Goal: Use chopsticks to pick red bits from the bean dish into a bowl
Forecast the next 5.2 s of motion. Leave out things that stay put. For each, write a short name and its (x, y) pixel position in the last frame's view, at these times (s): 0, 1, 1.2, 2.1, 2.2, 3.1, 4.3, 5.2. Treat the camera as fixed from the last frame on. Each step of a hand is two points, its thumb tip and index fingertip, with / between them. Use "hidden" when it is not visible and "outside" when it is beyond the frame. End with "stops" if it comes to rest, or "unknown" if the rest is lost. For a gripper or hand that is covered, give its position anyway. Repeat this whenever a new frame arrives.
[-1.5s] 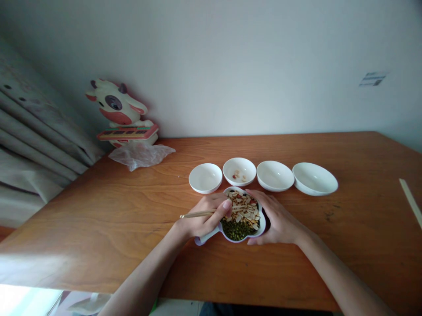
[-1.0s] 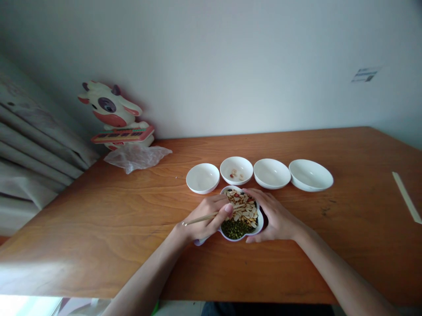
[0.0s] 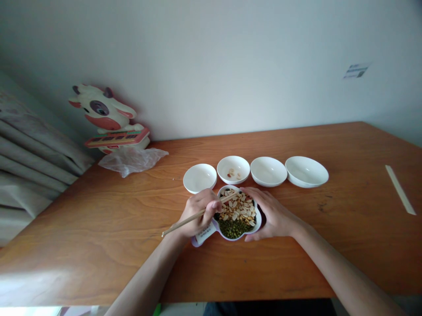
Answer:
pair of wooden chopsticks: (200, 214) (196, 206) (200, 207) (202, 206) (202, 205) (202, 211) (198, 202) (206, 209)
left hand: (214, 202)/(219, 212) (209, 191)/(217, 203) (215, 194)/(220, 209) (219, 191)/(220, 206) (219, 190)/(221, 205) (219, 198)/(219, 211) (212, 189)/(220, 207) (221, 196)/(223, 210)
right hand: (246, 243)/(241, 188) (247, 242)/(247, 183) (248, 242)/(249, 183) (247, 239)/(243, 188) stops

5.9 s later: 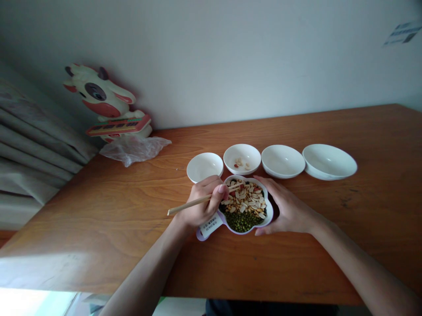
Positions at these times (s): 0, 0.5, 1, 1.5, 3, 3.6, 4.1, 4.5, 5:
pair of wooden chopsticks: (206, 198) (195, 186) (197, 187) (199, 204) (216, 217) (206, 212) (213, 188) (204, 199) (211, 211)
small red food bit: (243, 185) (241, 166) hidden hidden hidden hidden hidden hidden hidden
left hand: (222, 186)/(226, 201) (208, 166)/(220, 184) (212, 170)/(221, 187) (221, 187)/(224, 202) (236, 200)/(232, 209) (222, 197)/(227, 202) (230, 169)/(231, 182) (219, 182)/(225, 194) (231, 201)/(229, 206)

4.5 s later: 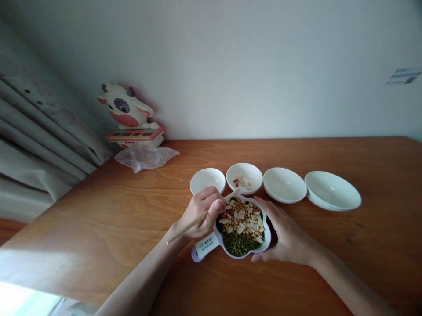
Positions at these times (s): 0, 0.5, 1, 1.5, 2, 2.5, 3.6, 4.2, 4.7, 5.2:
pair of wooden chopsticks: (203, 217) (208, 230) (210, 222) (210, 222) (204, 223) (203, 207) (208, 220) (210, 217) (211, 218) (201, 217)
left hand: (219, 202)/(224, 213) (229, 222)/(227, 226) (228, 214)/(228, 222) (230, 215)/(226, 222) (223, 214)/(224, 221) (216, 192)/(224, 204) (225, 208)/(227, 222) (227, 204)/(228, 220) (230, 208)/(228, 223) (218, 202)/(223, 217)

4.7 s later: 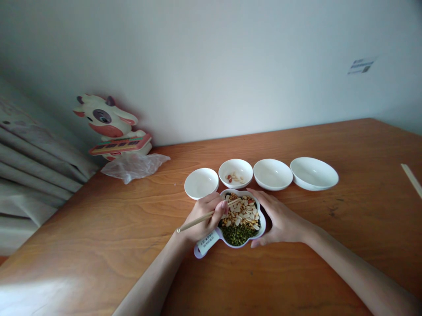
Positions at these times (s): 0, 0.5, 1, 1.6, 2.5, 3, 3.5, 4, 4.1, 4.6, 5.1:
pair of wooden chopsticks: (208, 215) (198, 216) (206, 204) (198, 222) (193, 216) (192, 215) (196, 217) (196, 216) (196, 215) (198, 217) (200, 218)
left hand: (224, 202)/(225, 217) (212, 199)/(219, 212) (219, 188)/(222, 200) (215, 202)/(214, 216) (210, 201)/(210, 217) (209, 202)/(209, 217) (215, 203)/(211, 218) (212, 202)/(211, 216) (212, 202)/(212, 217) (216, 204)/(214, 217) (222, 211)/(214, 220)

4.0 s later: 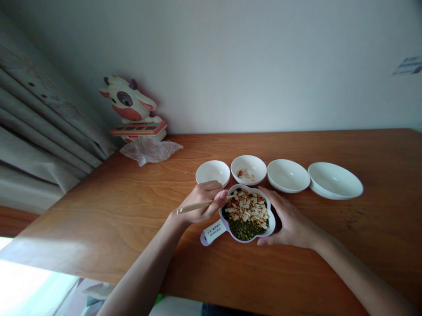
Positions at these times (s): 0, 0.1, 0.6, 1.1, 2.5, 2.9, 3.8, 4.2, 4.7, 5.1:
pair of wooden chopsticks: (206, 205) (206, 204) (209, 206) (210, 207) (209, 196) (206, 205) (214, 206) (213, 209) (204, 206) (212, 176)
left hand: (224, 194)/(221, 208) (225, 194)/(221, 208) (228, 196)/(223, 209) (234, 204)/(223, 212) (223, 185)/(228, 195) (224, 191)/(228, 206) (231, 193)/(230, 207) (229, 199)/(230, 208) (216, 190)/(225, 203) (225, 162)/(230, 180)

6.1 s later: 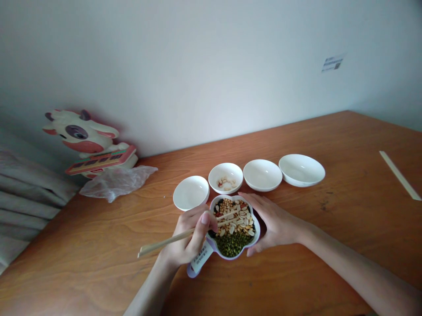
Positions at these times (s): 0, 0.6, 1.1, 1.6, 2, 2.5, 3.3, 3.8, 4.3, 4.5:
pair of wooden chopsticks: (189, 233) (201, 233) (205, 231) (198, 231) (180, 224) (189, 210) (203, 227) stops
left hand: (205, 215)/(215, 233) (217, 215)/(224, 232) (224, 216)/(227, 233) (216, 214)/(220, 231) (190, 203)/(204, 220) (200, 193)/(212, 203) (220, 209)/(227, 225) stops

